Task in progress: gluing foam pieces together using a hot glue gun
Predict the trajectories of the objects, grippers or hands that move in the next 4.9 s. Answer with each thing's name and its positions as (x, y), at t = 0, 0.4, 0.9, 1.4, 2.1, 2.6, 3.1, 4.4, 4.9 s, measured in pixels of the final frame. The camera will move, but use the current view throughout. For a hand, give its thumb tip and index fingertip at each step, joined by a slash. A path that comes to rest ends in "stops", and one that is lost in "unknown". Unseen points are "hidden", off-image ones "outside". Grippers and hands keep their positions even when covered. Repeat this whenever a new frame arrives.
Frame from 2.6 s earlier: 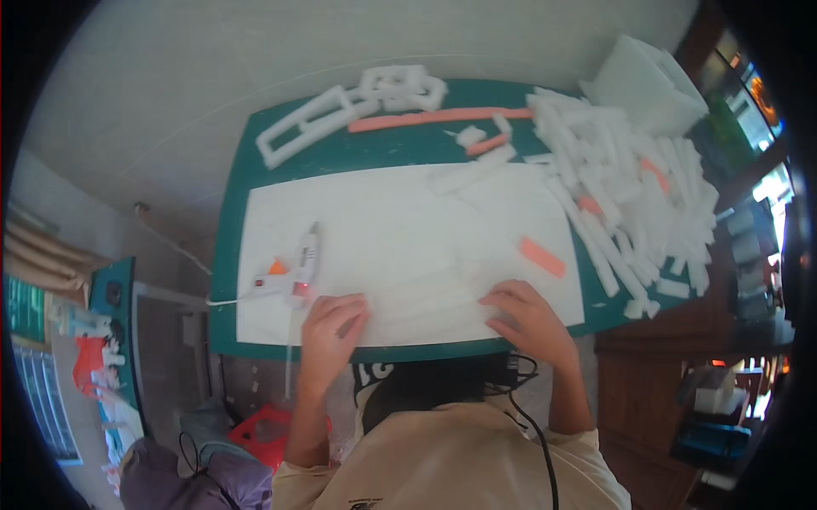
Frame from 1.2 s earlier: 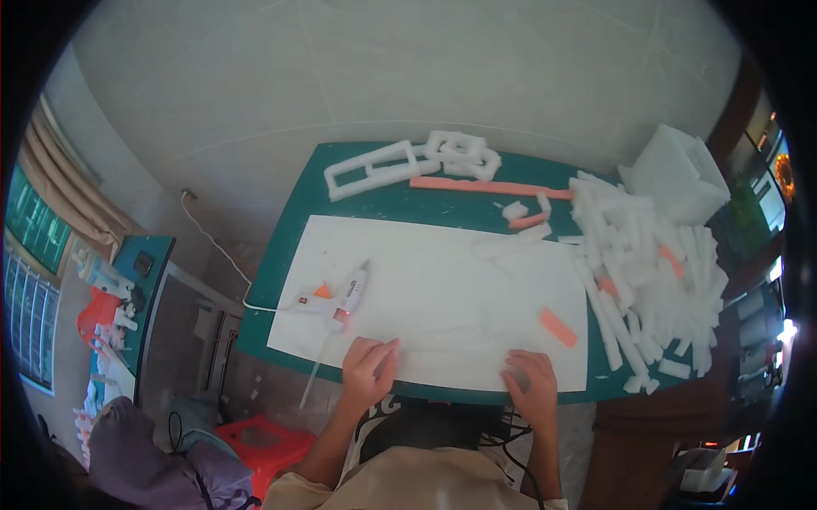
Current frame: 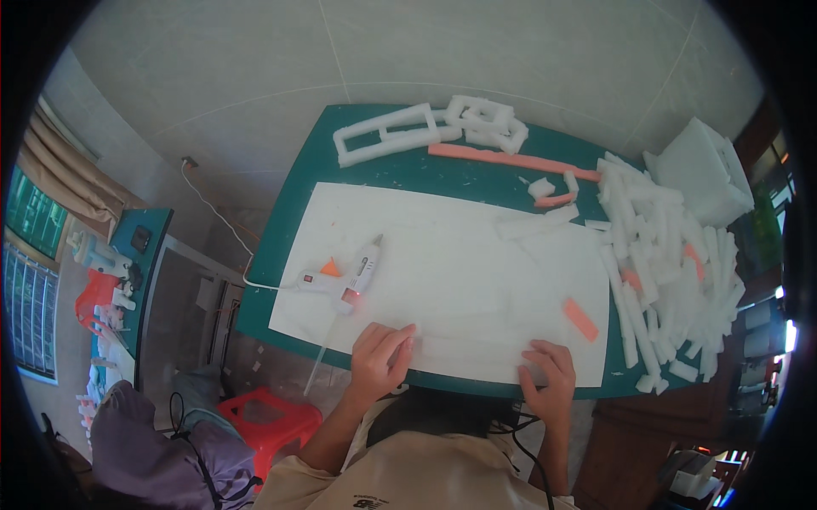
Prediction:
white hot glue gun: (361, 273) (361, 273) (361, 273) (361, 273) (361, 273) (361, 273) (363, 274) (364, 325) (363, 327)
long white foam strip: (472, 357) (472, 357) (472, 357) (493, 367) (487, 358) (487, 343) stops
left hand: (407, 340)/(411, 328) (405, 340)/(411, 329) (405, 340)/(411, 331) (410, 337)/(416, 328) (403, 331)/(406, 323) (407, 312)/(405, 299) (304, 287)/(317, 263) (340, 347)/(335, 338) (339, 347)/(334, 339)
right hand: (523, 371)/(529, 356) (523, 371)/(527, 357) (523, 370)/(526, 356) (547, 371)/(544, 355) (543, 364)/(544, 349) stops

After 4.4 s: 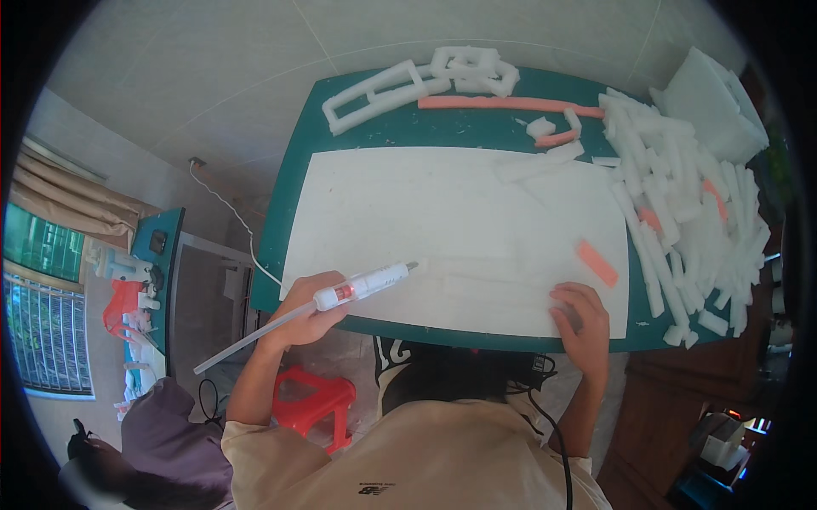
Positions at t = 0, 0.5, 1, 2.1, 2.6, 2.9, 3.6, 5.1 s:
white hot glue gun: (364, 284) (363, 286) (377, 263) (479, 247) (474, 244) (458, 237) (341, 221) (342, 220)
long white foam strip: (497, 293) (496, 292) (497, 289) (495, 297) (496, 298) (496, 297) (483, 283) (478, 277)
left hand: (345, 310)/(340, 301) (344, 310)/(340, 302) (344, 284)/(345, 271) (448, 255)/(448, 244) (443, 253)/(443, 242) (423, 249)/(443, 229) (312, 249)/(318, 221) (425, 310)/(420, 290)
right hand: (557, 312)/(557, 296) (556, 313)/(557, 295) (556, 312)/(556, 296) (549, 313)/(551, 298) (549, 314)/(551, 299) (549, 315)/(551, 300) (551, 299)/(552, 284) (542, 275)/(535, 264)

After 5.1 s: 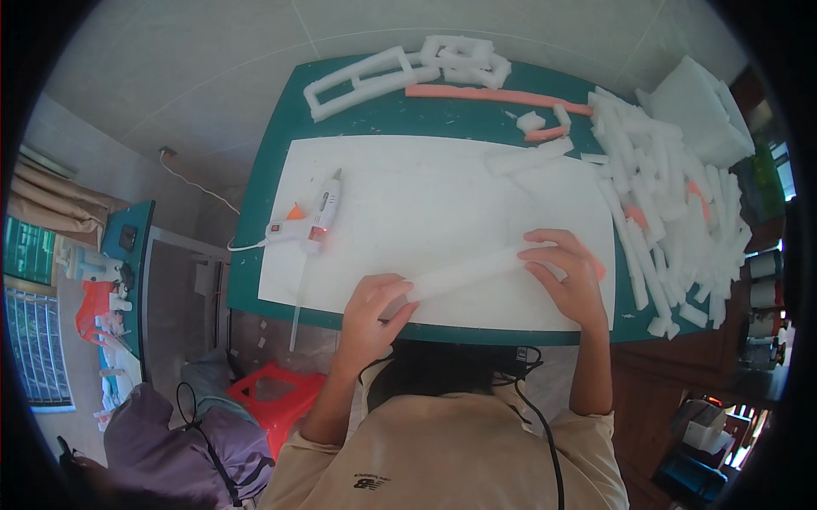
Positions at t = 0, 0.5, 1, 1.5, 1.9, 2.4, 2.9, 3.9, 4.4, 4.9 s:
white foam strip with end blocks: (462, 275) (459, 276) (463, 275) (464, 275) (461, 276) (461, 276) (464, 275) (469, 300) stops
left hand: (413, 306)/(409, 285) (410, 306)/(407, 289) (411, 306)/(406, 290) (409, 307)/(404, 290) (409, 308)/(405, 294) (407, 304)/(406, 295) (413, 296)/(406, 294) (421, 323)/(408, 285) (417, 315)/(412, 277) (422, 312)/(417, 274)
right hand: (533, 269)/(526, 258) (534, 268)/(524, 256) (533, 269)/(524, 246) (532, 268)/(524, 248) (534, 262)/(526, 246) (590, 242)/(591, 228) (522, 251)/(524, 227) (530, 297)/(514, 247) (522, 303)/(517, 255) (519, 305)/(515, 254)

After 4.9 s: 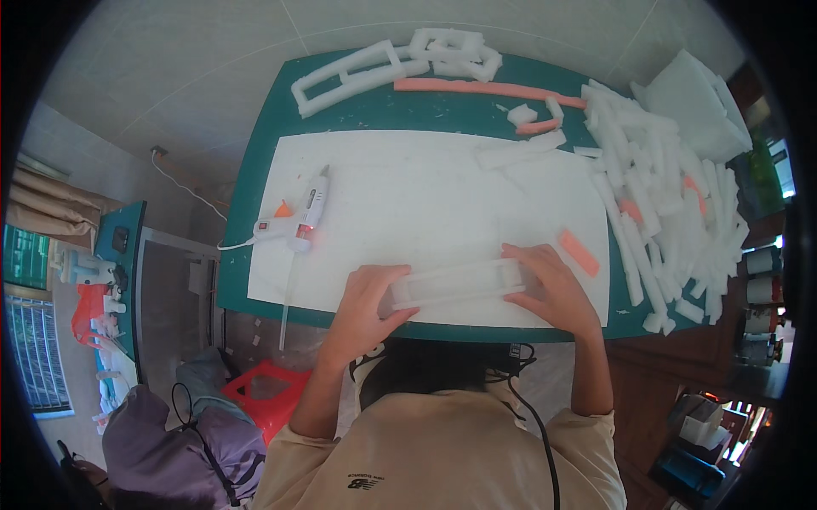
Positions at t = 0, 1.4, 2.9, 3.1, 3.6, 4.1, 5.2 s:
white foam strip with end blocks: (458, 291) (463, 240) (477, 196) (474, 196) (475, 196) (475, 197) (484, 199)
long white foam strip: (456, 270) (463, 220) (477, 179) (475, 180) (476, 180) (475, 179) (486, 191)
left hand: (411, 309)/(405, 271) (407, 247)/(403, 206) (430, 205)/(432, 171) (428, 205)/(430, 172) (428, 206)/(428, 173) (428, 207)/(427, 175) (413, 169)/(425, 152)
right hand: (511, 302)/(506, 250) (519, 261)/(524, 206) (529, 211)/(531, 176) (526, 212)/(527, 175) (526, 213)/(528, 178) (526, 213)/(527, 178) (537, 214)/(535, 170)

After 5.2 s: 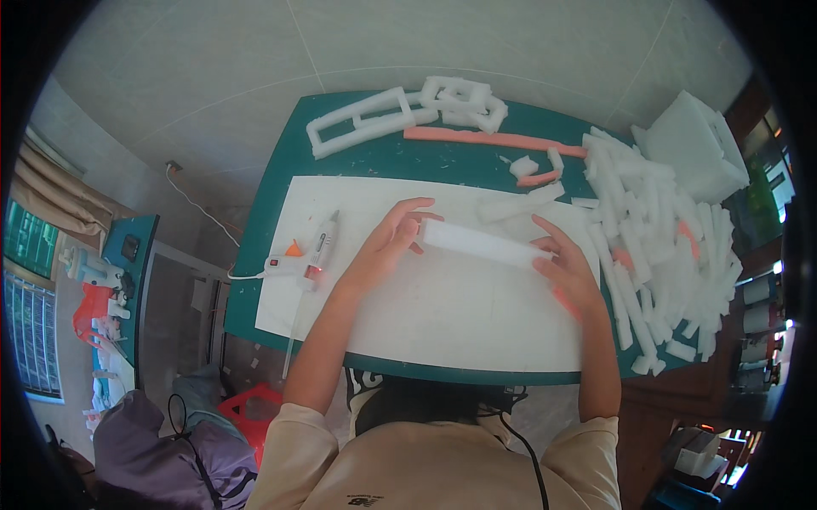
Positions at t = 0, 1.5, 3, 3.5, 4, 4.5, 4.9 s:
white foam strip with end blocks: (483, 250) (473, 253) (449, 224) (427, 242) (415, 137) (356, 113) (354, 127)
long white foam strip: (485, 242) (476, 237) (452, 202) (437, 213) (419, 118) (353, 99) (350, 108)
left hand: (418, 221)/(430, 203) (431, 249)/(423, 217) (413, 232)/(400, 194) (376, 241)/(360, 190) (373, 129)/(358, 104) (321, 123)/(307, 113) (317, 132)/(300, 118)
right hand: (531, 264)/(533, 222) (524, 273)/(527, 229) (552, 234)/(556, 215) (541, 234)/(545, 222) (545, 232)/(545, 223) (540, 237)/(539, 226) (540, 240)/(539, 230)

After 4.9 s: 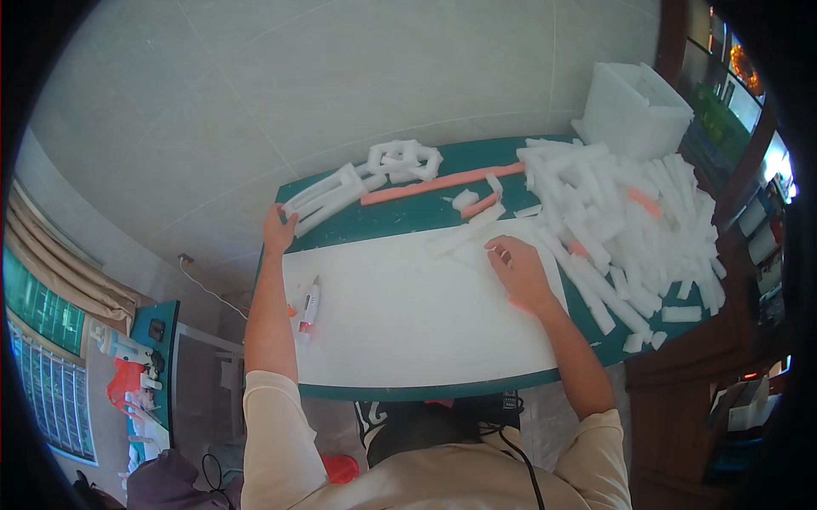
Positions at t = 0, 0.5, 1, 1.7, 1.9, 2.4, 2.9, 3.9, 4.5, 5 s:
small orange foam piece: (577, 249) (577, 249) (577, 249) (577, 249) (577, 249) (556, 263) stops
long white foam stick: (578, 279) (578, 279) (578, 279) (578, 279) (578, 279) (560, 285) (567, 286) stops
short white foam strip: hidden hidden hidden hidden hidden hidden hidden hidden (582, 177) (582, 157)
left hand: (296, 215)/(280, 205) (301, 225)/(285, 206) (289, 248)/(288, 235) (367, 362)/(370, 354) (369, 364)/(373, 355) (373, 365)/(377, 357) (375, 365)/(379, 358) (376, 364)/(380, 358) stops
right hand: (493, 258)/(490, 250) (494, 261)/(491, 254) (492, 253)/(490, 248) (602, 254)/(611, 241) (590, 258)/(605, 243) (610, 242)/(619, 233) (602, 251)/(614, 233) (591, 208)/(583, 192) (585, 200)/(581, 196) (595, 178)/(590, 155)

